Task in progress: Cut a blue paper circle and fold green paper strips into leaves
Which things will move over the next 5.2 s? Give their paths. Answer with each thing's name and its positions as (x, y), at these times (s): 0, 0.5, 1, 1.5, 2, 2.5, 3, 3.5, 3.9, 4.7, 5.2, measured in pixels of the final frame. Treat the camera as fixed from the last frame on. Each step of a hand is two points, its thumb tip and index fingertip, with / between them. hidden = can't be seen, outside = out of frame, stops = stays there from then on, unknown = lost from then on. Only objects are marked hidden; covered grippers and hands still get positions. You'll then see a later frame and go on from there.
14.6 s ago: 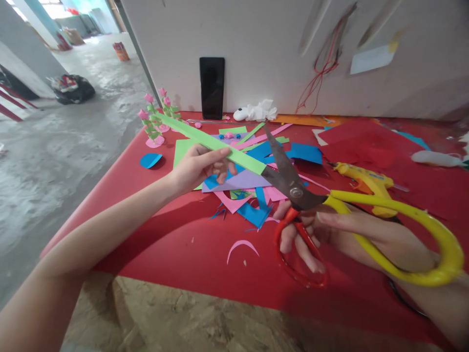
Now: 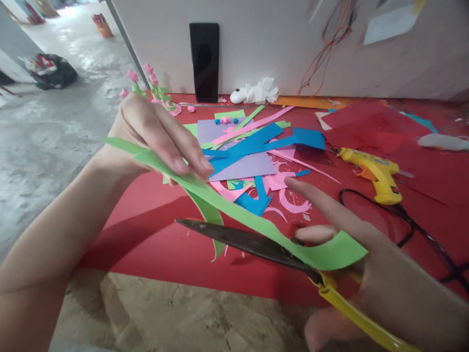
scissors with red and yellow handles: (308, 271) (333, 212) (304, 194) (291, 190) stops
wide green paper strip: (238, 212) (221, 144) (207, 135) (227, 139) (269, 197) (266, 196) (290, 181) (293, 188) (288, 188) (284, 187) (288, 179)
thin green paper strip: (210, 213) (221, 159) (235, 126) stops
left hand: (180, 169)/(172, 181) (203, 107)/(191, 106) (190, 123)/(192, 124) (202, 113)/(213, 114) (253, 188)/(278, 149) (266, 223)/(285, 154) (267, 187)/(257, 182) (274, 197)/(258, 190) (274, 198)/(262, 201) (274, 193)/(256, 203) (276, 190)/(255, 195)
right hand: (299, 343)/(281, 177) (331, 230)/(310, 204) (295, 201)/(287, 188) (305, 178)/(293, 177) (260, 182)/(257, 188) (263, 200)/(251, 191) (291, 182)/(291, 184) (303, 183)/(298, 191) (302, 179)/(298, 207) (309, 181)/(310, 206) (320, 165)/(315, 197)

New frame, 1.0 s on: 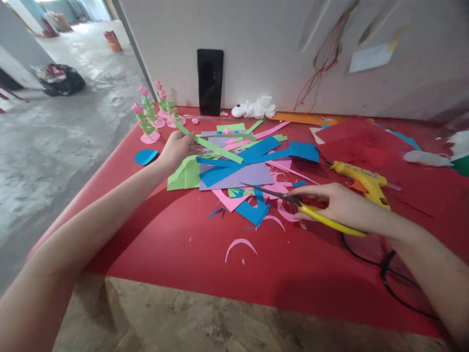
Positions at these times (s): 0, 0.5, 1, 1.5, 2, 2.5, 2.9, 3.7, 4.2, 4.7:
scissors with red and yellow handles: (300, 203) (288, 199) stops
wide green paper strip: (210, 146) (229, 151) (267, 205) (265, 204) (286, 191) (289, 198) (284, 198) (281, 196) (285, 190) (286, 176)
left hand: (195, 135)/(196, 136) (207, 128)/(217, 129) (254, 196)/(276, 163) (265, 230)/(281, 167) (266, 197)/(257, 192) (273, 205)/(258, 199) (273, 207)/(262, 209) (272, 202)/(257, 210) (274, 199)/(255, 203) (266, 180)/(245, 196)
right hand: (292, 210)/(284, 198) (300, 189)/(289, 187) (259, 192)/(257, 197) (262, 208)/(251, 199) (287, 193)/(287, 194) (298, 194)/(294, 201) (297, 190)/(294, 215) (302, 192)/(304, 214) (312, 179)/(308, 206) (312, 166)/(311, 189)

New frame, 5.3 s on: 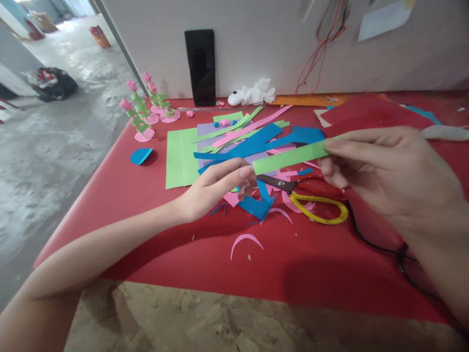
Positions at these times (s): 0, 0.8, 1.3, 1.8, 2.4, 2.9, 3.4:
wide green paper strip: (289, 157) (280, 164) (268, 216) (275, 238) (266, 200) (265, 191) (244, 168)
left hand: (257, 165)/(249, 191) (248, 164)/(236, 191) (261, 202)/(234, 215) (259, 190)/(230, 204) (267, 208)/(260, 229) (264, 193)/(261, 210) (257, 174)/(243, 187)
right hand: (317, 146)/(326, 160) (305, 159)/(309, 165) (260, 209)/(255, 209) (254, 214)/(266, 215) (276, 180)/(280, 187) (294, 163)/(285, 137) (305, 198)/(287, 183)

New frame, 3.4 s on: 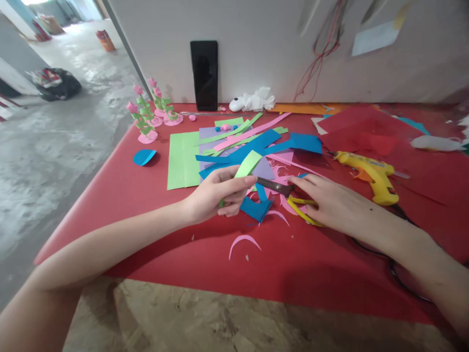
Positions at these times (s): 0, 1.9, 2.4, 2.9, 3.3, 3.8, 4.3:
scissors with red and yellow handles: (291, 194) hidden hidden (305, 200) (308, 175) (298, 181) (290, 173)
wide green paper strip: (243, 171) (250, 174) (252, 172) (250, 171) (238, 173) (242, 174) (257, 204)
left hand: (255, 177)/(242, 189) (256, 172)/(246, 197) (253, 172)/(241, 194) (252, 168)/(240, 192) (244, 161)/(251, 180) (253, 175)/(250, 179) (263, 203)/(257, 210)

